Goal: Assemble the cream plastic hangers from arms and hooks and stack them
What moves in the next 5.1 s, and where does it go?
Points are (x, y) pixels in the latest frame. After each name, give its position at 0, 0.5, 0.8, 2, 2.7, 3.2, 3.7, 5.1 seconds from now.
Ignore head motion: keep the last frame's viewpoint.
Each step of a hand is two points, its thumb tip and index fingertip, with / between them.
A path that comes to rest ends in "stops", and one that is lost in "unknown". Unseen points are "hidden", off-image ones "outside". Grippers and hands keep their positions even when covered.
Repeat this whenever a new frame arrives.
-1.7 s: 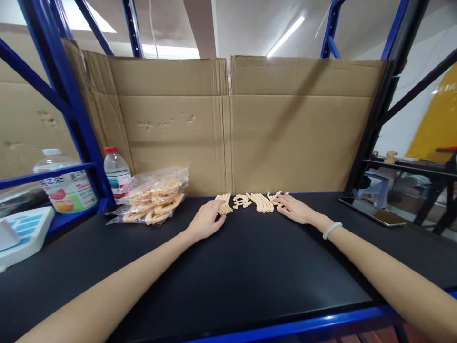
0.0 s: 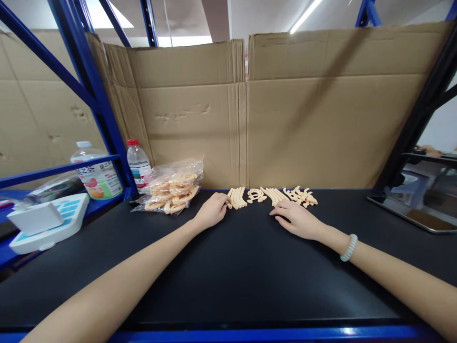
cream plastic hanger arm: (228, 198) (228, 198) (226, 195) (244, 198) (242, 207) (245, 206) (244, 205) (244, 198)
cream plastic hanger hook: hidden hidden hidden (272, 199) (268, 202) (269, 203) (269, 202) (262, 197)
left hand: (224, 205)/(233, 204) (225, 205)/(232, 205) (226, 206)/(232, 206) (258, 212)/(250, 209) (259, 216)/(253, 217) (261, 219)/(254, 219) (261, 220)/(252, 219) (263, 214)/(253, 209)
right hand: (278, 216)/(270, 217) (254, 203)/(253, 201) (250, 200)/(250, 201) (266, 210)/(274, 206) (262, 211)/(266, 214) (261, 213)/(267, 215) (262, 213)/(268, 216) (273, 202)/(269, 205)

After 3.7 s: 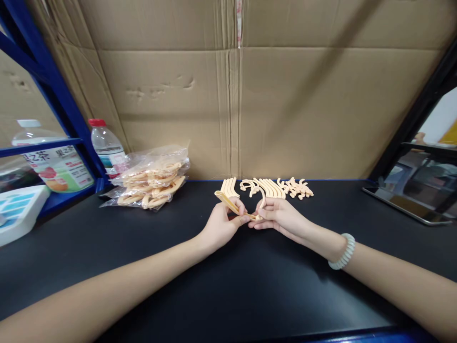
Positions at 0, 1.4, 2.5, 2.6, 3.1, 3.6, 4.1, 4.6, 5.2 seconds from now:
cream plastic hanger arm: (231, 205) (231, 196) (229, 195) (230, 196) (230, 197) (229, 197) (226, 196) (240, 212) (239, 211)
cream plastic hanger hook: (262, 198) (254, 192) hidden hidden (244, 200) (251, 193) (250, 189) (265, 192) (259, 195)
cream plastic hanger arm: hidden hidden (264, 185) (261, 188) (263, 195) (265, 191) (274, 197) (280, 211) (276, 209)
left hand: (252, 218)/(242, 218) (255, 212)/(244, 205) (252, 215)/(241, 202) (252, 216)/(242, 202) (255, 219)/(244, 207) (255, 215)/(241, 206) (249, 208)/(237, 202) (226, 208)/(224, 204) (226, 212)/(224, 212)
right hand: (253, 210)/(260, 213) (265, 196)/(261, 199) (256, 209)/(256, 199) (254, 213)/(255, 201) (253, 216)/(255, 209) (252, 214)/(259, 209) (268, 204)/(269, 198) (292, 213)/(292, 210) (287, 211)/(286, 211)

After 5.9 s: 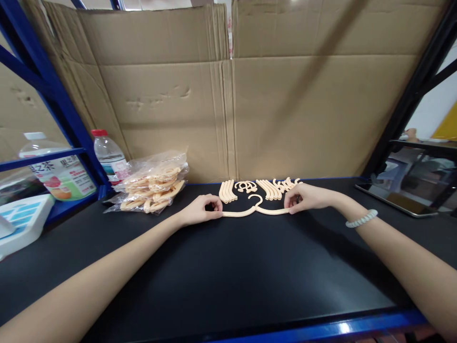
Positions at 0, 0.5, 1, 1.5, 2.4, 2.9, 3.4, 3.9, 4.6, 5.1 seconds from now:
left hand: (224, 214)/(220, 215) (221, 205)/(218, 209) (213, 211)/(218, 210) (218, 213)/(218, 214) (217, 212)/(219, 212) (216, 203)/(219, 202) (216, 201)/(223, 200) (215, 201)/(225, 197) (216, 202)/(226, 198) (215, 203)/(226, 203)
right hand: (290, 213)/(288, 213) (293, 213)/(290, 210) (301, 211)/(296, 208) (296, 211)/(299, 210) (293, 211)/(295, 208) (300, 206)/(295, 207) (299, 205)/(295, 207) (297, 205)/(295, 206) (297, 205)/(295, 206) (280, 191)/(276, 189)

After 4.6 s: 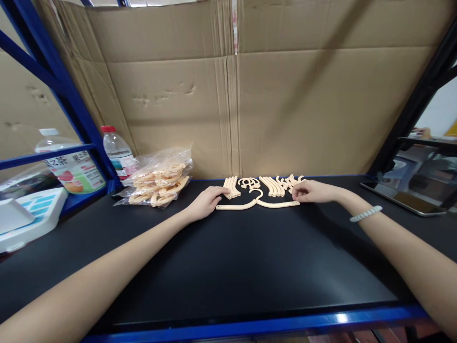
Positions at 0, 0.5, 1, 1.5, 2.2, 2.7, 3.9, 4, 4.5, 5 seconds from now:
cream plastic hanger arm: (225, 187) (225, 187) (221, 186) (216, 175) (234, 197) stops
cream plastic hanger hook: hidden hidden (248, 183) (258, 166) (263, 184) (262, 193) stops
left hand: (219, 197)/(230, 194) (219, 198)/(229, 198) (221, 197)/(225, 200) (216, 185)/(220, 186) (254, 208)/(243, 207) (252, 210)/(239, 211) (256, 211)/(241, 211) stops
right hand: (299, 201)/(297, 203) (283, 187)/(278, 186) (254, 188)/(251, 188) (263, 169)/(262, 170) (260, 197)/(261, 181) (255, 203)/(259, 201) (255, 207)/(259, 204) stops

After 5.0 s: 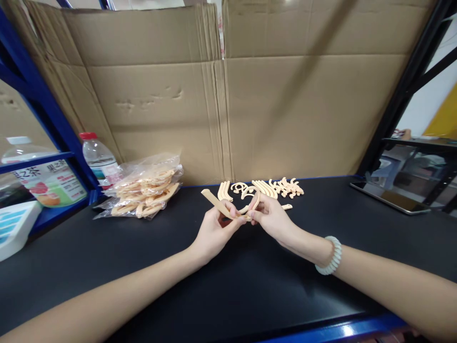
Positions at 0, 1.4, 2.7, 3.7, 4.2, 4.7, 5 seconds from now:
cream plastic hanger arm: (242, 211) (242, 211) (242, 211) (242, 211) (242, 211) (232, 223) (233, 221)
cream plastic hanger arm: (286, 207) (286, 207) (286, 207) (286, 207) (286, 207) (272, 218) (273, 217)
cream plastic hanger arm: (223, 209) (220, 200) (220, 201) (210, 200) (230, 211) (230, 213) (234, 213)
cream plastic hanger hook: (254, 200) (243, 189) (237, 197) (231, 182) (249, 191) (250, 198) (251, 198)
cream plastic hanger arm: hidden (260, 185) (255, 192) (262, 190) (273, 208) stops
left hand: (249, 219)/(234, 219) (243, 211)/(233, 205) (243, 219)/(231, 208) (237, 205)/(226, 205) (221, 210)/(219, 208) (225, 222)/(227, 212) (227, 221)/(231, 216)
right hand: (247, 213)/(253, 212) (263, 189)/(261, 191) (245, 217)/(244, 202) (252, 202)/(254, 195) (280, 210)/(281, 207) (279, 218)/(274, 208) (279, 216)/(279, 213)

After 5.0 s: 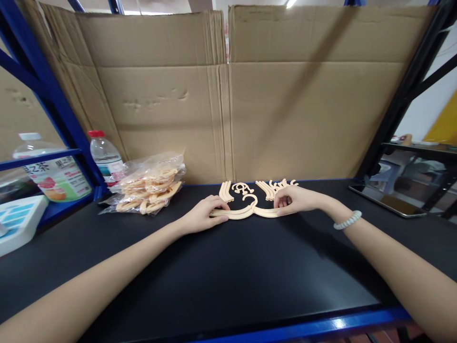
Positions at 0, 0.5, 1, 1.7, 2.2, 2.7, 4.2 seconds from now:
left hand: (228, 218)/(232, 214) (227, 217)/(230, 213) (223, 204)/(225, 201) (228, 217)/(228, 212) (226, 216)/(227, 213) (217, 199)/(222, 201) (214, 202)/(224, 197)
right hand: (277, 215)/(277, 213) (276, 214)/(277, 211) (292, 192)/(280, 194) (301, 184)/(290, 184) (301, 183)/(290, 182) (303, 182)/(294, 185) (294, 188)/(291, 191)

